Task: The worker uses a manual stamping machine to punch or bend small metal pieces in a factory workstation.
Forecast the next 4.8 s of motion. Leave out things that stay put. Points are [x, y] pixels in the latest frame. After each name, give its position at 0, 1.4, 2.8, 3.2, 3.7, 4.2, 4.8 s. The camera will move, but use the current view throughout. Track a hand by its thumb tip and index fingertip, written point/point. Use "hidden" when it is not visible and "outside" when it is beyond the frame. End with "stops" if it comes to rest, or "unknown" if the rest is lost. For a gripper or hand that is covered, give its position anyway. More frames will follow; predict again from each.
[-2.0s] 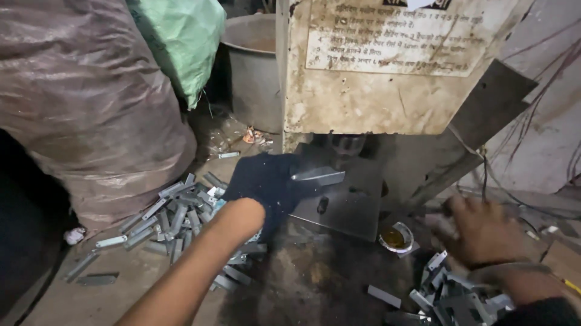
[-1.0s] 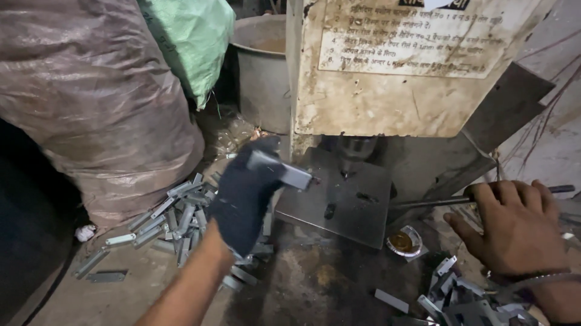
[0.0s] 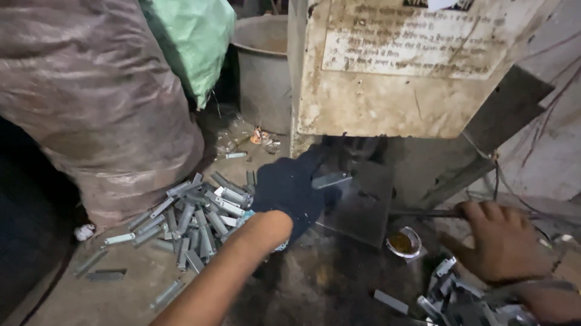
long dark metal lever: [454, 214] [411, 231] [471, 199] [473, 201] [441, 218] [430, 222] [411, 230]
small grey metal channel piece: [330, 181] [338, 178] [327, 190] [334, 194] [331, 182] [331, 174] [326, 170]
left hand: [335, 192]/[321, 148] [343, 193]/[334, 166] [329, 199]/[319, 167] [330, 199]/[330, 192] [325, 193]/[315, 190] [321, 174]/[310, 161] [311, 168]/[302, 147]
right hand: [443, 242]/[469, 210] [445, 266]/[460, 235] [455, 226]/[479, 195] [456, 228]/[481, 197] [435, 251]/[456, 218] [418, 253]/[441, 218] [412, 265]/[431, 231]

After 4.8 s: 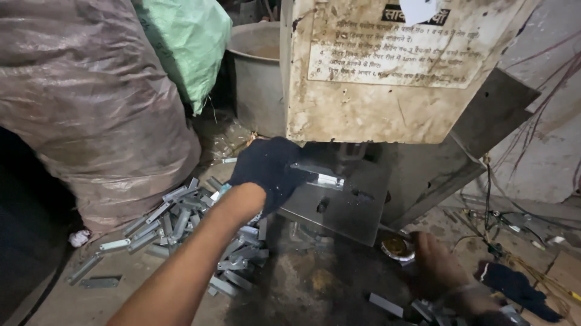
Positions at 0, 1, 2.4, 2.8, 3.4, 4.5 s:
long dark metal lever: [405, 235] [472, 199] [472, 199] [472, 199] [442, 225] [442, 225]
small grey metal channel piece: [320, 177] [302, 185] [132, 276] stops
small grey metal channel piece: hidden hidden [382, 290] [315, 196] [324, 188] [318, 185]
left hand: [306, 174]/[296, 153] [293, 192]/[289, 177] [296, 308]/[302, 305] [312, 199]/[307, 190] [318, 194]/[306, 181] [311, 189]/[304, 169]

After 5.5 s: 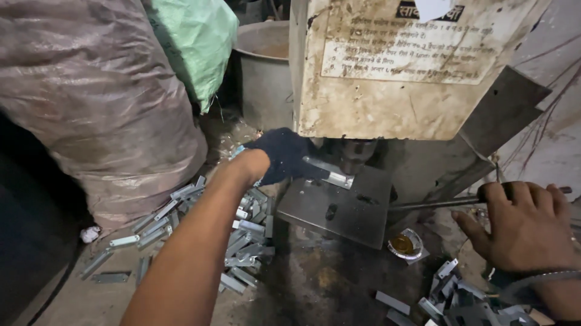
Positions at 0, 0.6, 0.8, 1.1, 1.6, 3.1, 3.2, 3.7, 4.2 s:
long dark metal lever: [474, 200] [474, 201] [476, 202] [471, 200] [467, 207] [435, 227] [429, 231] [416, 237] [475, 202]
small grey metal channel piece: [329, 172] [329, 181] [330, 174] [333, 169] [328, 184] [332, 180] [331, 181] [331, 179] [323, 177]
left hand: [322, 175]/[308, 160] [327, 190]/[318, 178] [316, 174]/[313, 165] [325, 170]/[306, 156] [323, 192]/[316, 177] [327, 188]/[324, 165] [328, 188]/[321, 168] [327, 186]/[316, 165] [317, 184]/[310, 152]
right hand: [462, 219]/[492, 193] [462, 220]/[490, 196] [463, 220]/[491, 193] [462, 219]/[491, 198] [460, 227]/[487, 203] [427, 253]/[451, 224] [424, 256]/[447, 227] [458, 253]/[469, 235] [465, 221]/[490, 190]

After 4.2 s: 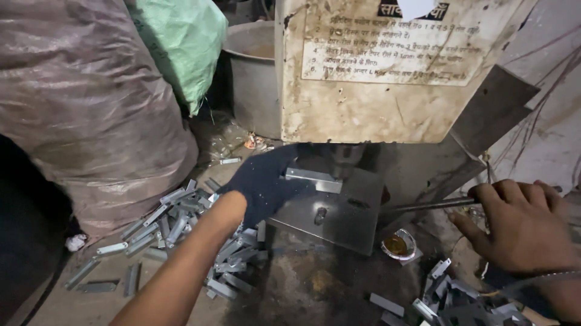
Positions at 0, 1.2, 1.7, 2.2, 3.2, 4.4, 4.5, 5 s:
long dark metal lever: [467, 201] [457, 210] [436, 223] [411, 235] [467, 201] [472, 198] [471, 199] [466, 205]
small grey metal channel piece: [314, 179] [325, 187] [325, 182] [327, 185] [321, 173] [321, 188] [319, 191] [327, 198]
left hand: [308, 187]/[301, 154] [332, 194]/[318, 149] [330, 193]/[322, 153] [328, 194]/[320, 167] [312, 183]/[301, 168] [322, 201]/[315, 178] [319, 202]/[315, 182] [326, 206]/[317, 197]
right hand: [457, 221]/[481, 190] [451, 233]/[476, 202] [426, 255]/[454, 220] [424, 265]/[438, 244] [458, 221]/[483, 191] [465, 221]/[484, 192] [461, 223]/[482, 189] [455, 232]/[475, 195]

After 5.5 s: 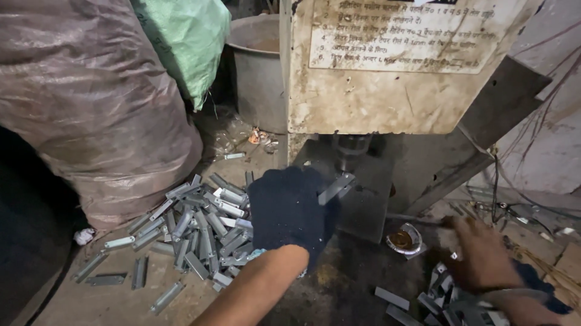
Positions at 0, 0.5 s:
left hand: [330, 192]/[320, 183] [321, 181]/[314, 171]
right hand: [436, 249]/[448, 222] [450, 242]/[470, 211]

